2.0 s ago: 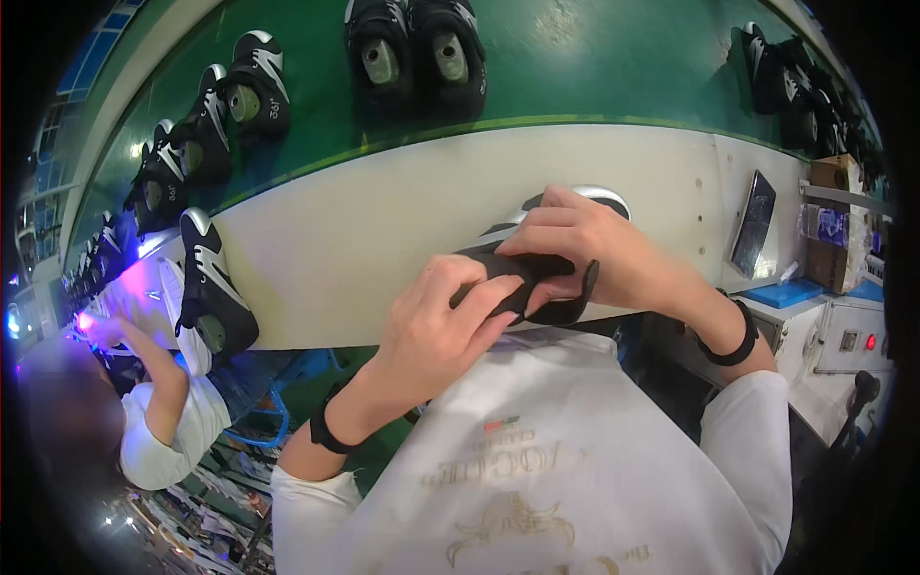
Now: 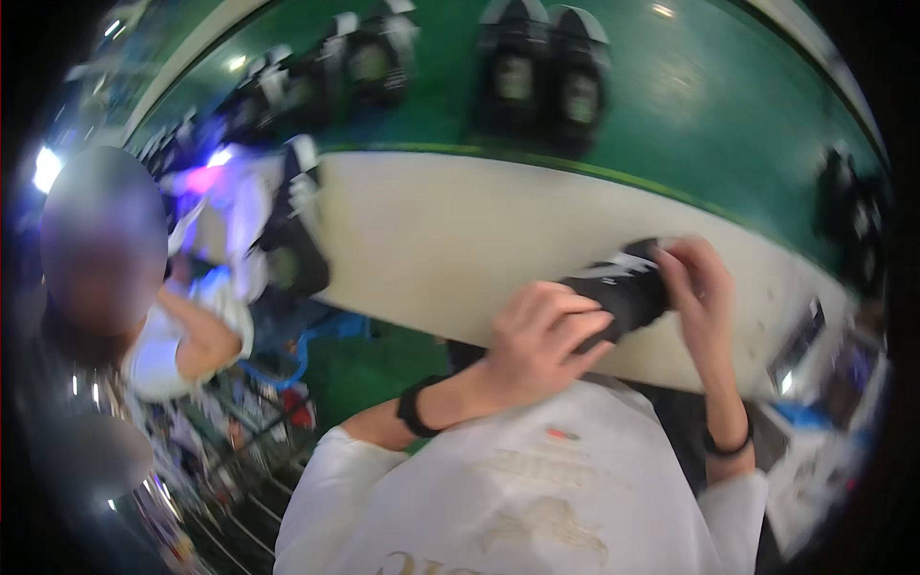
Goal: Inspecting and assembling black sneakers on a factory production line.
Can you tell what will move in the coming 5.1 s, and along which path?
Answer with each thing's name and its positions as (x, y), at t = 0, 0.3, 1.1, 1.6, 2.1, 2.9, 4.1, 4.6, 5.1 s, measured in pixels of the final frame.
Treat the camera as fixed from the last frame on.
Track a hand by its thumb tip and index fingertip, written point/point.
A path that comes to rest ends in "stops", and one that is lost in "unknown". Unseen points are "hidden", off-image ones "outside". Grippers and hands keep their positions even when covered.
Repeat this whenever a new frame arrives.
black sneaker with white trim: (611, 295) (593, 265) (641, 102) stops
black sneaker with white trim: hidden hidden (837, 168) (818, 167) (672, 282) (611, 315) (614, 333) (605, 325) (641, 311)
left hand: (596, 343)/(601, 319) (568, 327)/(568, 299) (507, 284)/(519, 284) (519, 287)/(530, 285) (603, 326)/(627, 274) (578, 308)/(599, 289) (575, 326)/(582, 314) (402, 189)/(418, 188) (599, 315)/(618, 283)
right hand: (659, 261)/(660, 257) (673, 301)/(676, 259) (682, 92)/(710, 65) (807, 169)/(817, 190) (665, 356)/(687, 321) (677, 251)/(654, 257) (637, 208)/(640, 222) (663, 217)/(665, 235) (673, 235)/(673, 248)

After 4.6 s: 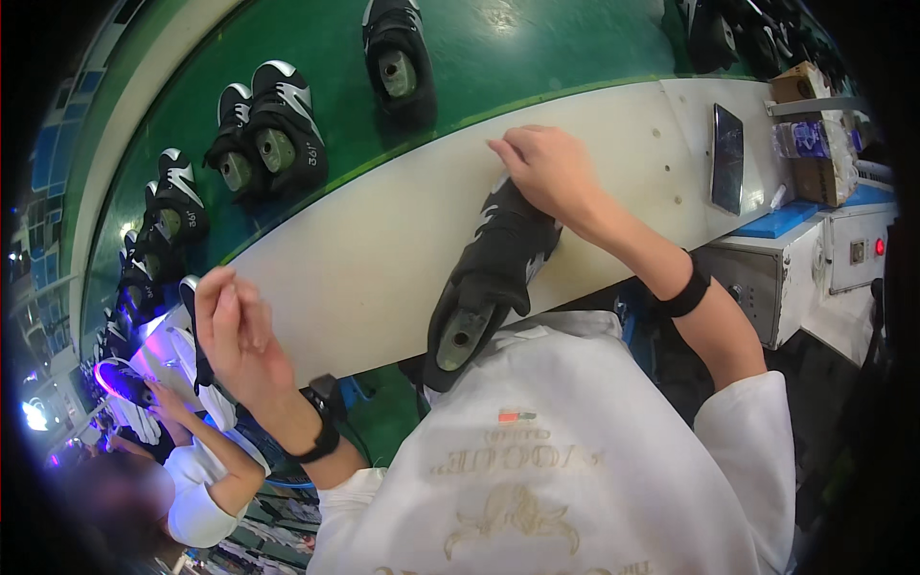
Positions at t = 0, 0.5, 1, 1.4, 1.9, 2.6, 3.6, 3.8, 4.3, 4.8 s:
black sneaker with white trim: (492, 280) (504, 249) (504, 260) (489, 258) (513, 240) (529, 237) (501, 257) (505, 258) (519, 249) (520, 232)
left hand: (221, 295)/(232, 286) (470, 278)/(466, 238) (475, 262)/(482, 254) (406, 292)/(420, 268) (474, 311)/(479, 260) (478, 295)/(488, 248) (488, 350)/(497, 346) (488, 359)/(503, 366) (506, 286)/(493, 246) (466, 214)/(425, 170)
right hand: (493, 141)/(512, 154) (517, 149)/(532, 160) (524, 150)/(538, 163) (546, 157)/(565, 162) (477, 356)/(459, 265) (510, 283)/(483, 251) (542, 289)/(485, 237) (529, 294)/(491, 242) (532, 239)/(502, 184) (470, 194)/(464, 192)

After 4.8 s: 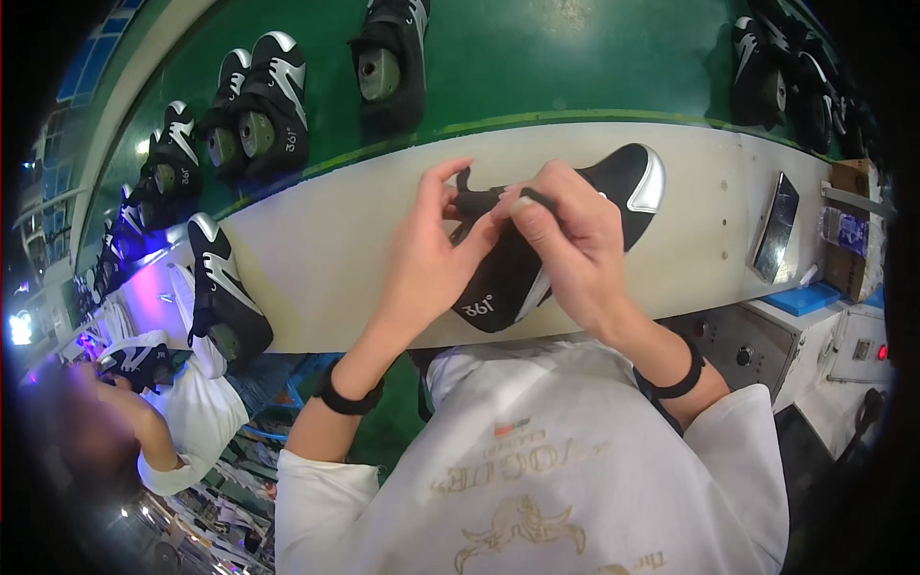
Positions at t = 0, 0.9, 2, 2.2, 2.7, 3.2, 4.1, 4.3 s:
black sneaker with white trim: (391, 60) (372, 24) (269, 92) stops
black sneaker with white trim: (546, 241) (432, 33) stops
black sneaker with white trim: (756, 75) (761, 67) (460, 311) (466, 298) (472, 298) (463, 300) (453, 293) (455, 278)
left hand: (498, 222)/(463, 162) (428, 31)/outside (452, 223)/(480, 224) (505, 338)/(488, 242) (509, 313)/(497, 216) (433, 228)/(431, 211) (499, 321)/(490, 286) (470, 290)/(457, 253)
right hand: (510, 211)/(504, 206) (741, 84)/(764, 92) (527, 324)/(507, 254) (510, 327)/(487, 274) (526, 299)/(508, 274) (497, 304)/(500, 235) (521, 298)/(478, 242) (489, 198)/(488, 109)

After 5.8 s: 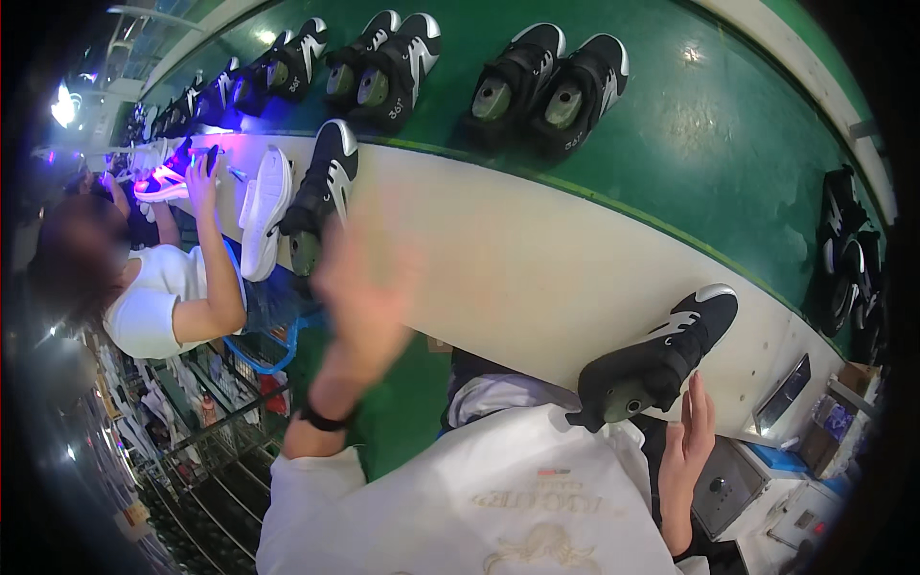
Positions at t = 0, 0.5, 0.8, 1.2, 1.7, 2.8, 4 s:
black sneaker with white trim: (657, 359) (659, 352) (663, 349) (666, 333) (626, 109) stops
black sneaker with white trim: (322, 194) (339, 218) (451, 275) (602, 305) (562, 78) stops
black sneaker with white trim: hidden hidden (841, 206) (841, 206) (841, 206) (664, 338) (655, 364)
left hand: (415, 245)/(393, 195) (338, 250)/(321, 212) (438, 341)/(436, 295) (586, 385)/(611, 350) (556, 232)/(579, 207) (594, 299)/(608, 264) (628, 356)/(648, 338)
right hand: (675, 426)/(694, 375) (636, 412)/(683, 356) (645, 408)/(677, 354) (647, 402)/(668, 343) (807, 197)/(820, 205) (680, 367)/(692, 315) (683, 393)/(674, 345)

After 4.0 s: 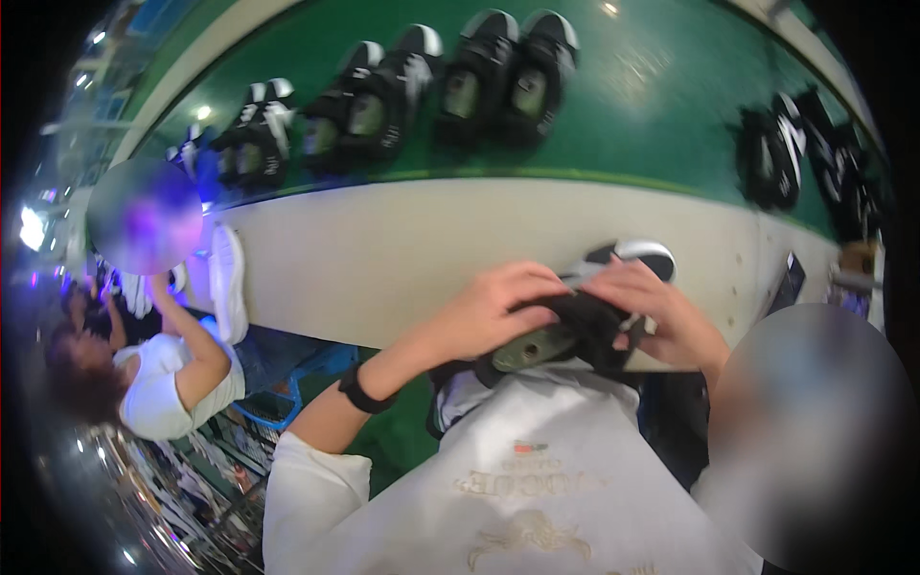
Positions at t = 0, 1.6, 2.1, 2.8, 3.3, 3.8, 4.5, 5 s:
black sneaker with white trim: (572, 313) (538, 305) (544, 323) (522, 89) stops
black sneaker with white trim: (772, 155) (772, 155) (772, 155) (758, 125) (643, 201) (569, 269) (603, 282) (614, 276)
left hand: (545, 314)/(564, 289) (500, 336)/(508, 318) (511, 337)/(515, 328) (535, 280)/(557, 252) (581, 277)/(575, 233) (479, 257)/(484, 225) (500, 314)/(502, 256) (529, 261)/(530, 224)
right hand: (631, 336)/(588, 287) (570, 349)/(576, 332) (485, 270)/(497, 265) (717, 144)/(765, 147) (619, 288)/(639, 258) (529, 270)/(515, 227) (502, 308)/(506, 278) (507, 280)/(498, 262)

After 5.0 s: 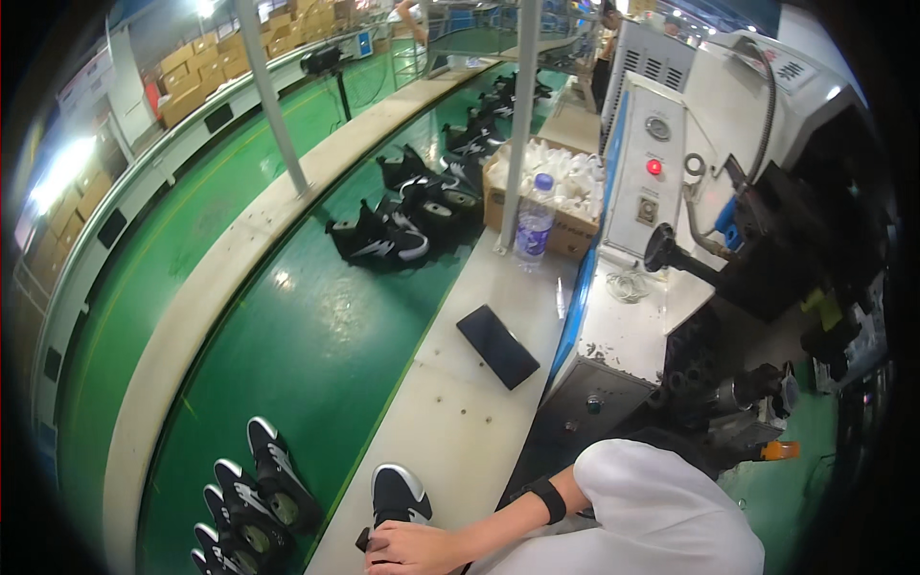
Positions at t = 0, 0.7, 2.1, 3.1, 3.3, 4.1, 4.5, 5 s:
black sneaker with white trim: (398, 520) (396, 523) (399, 497) (280, 481) stops
black sneaker with white trim: (375, 241) (375, 241) (375, 241) (375, 241) (346, 269) (379, 547) outside outside
left hand: (389, 545)/(369, 529) outside (383, 527)/(356, 527) (275, 516)/(269, 509) outside/(351, 568) outside/(346, 557) (383, 574)/(376, 553) outside
right hand: (378, 574)/(372, 568) outside/(372, 551) (342, 478)/(345, 484) (361, 320)/(366, 289) (362, 289)/(370, 251) (429, 527)/(372, 521) (422, 540)/(377, 550) (431, 562)/(381, 557)

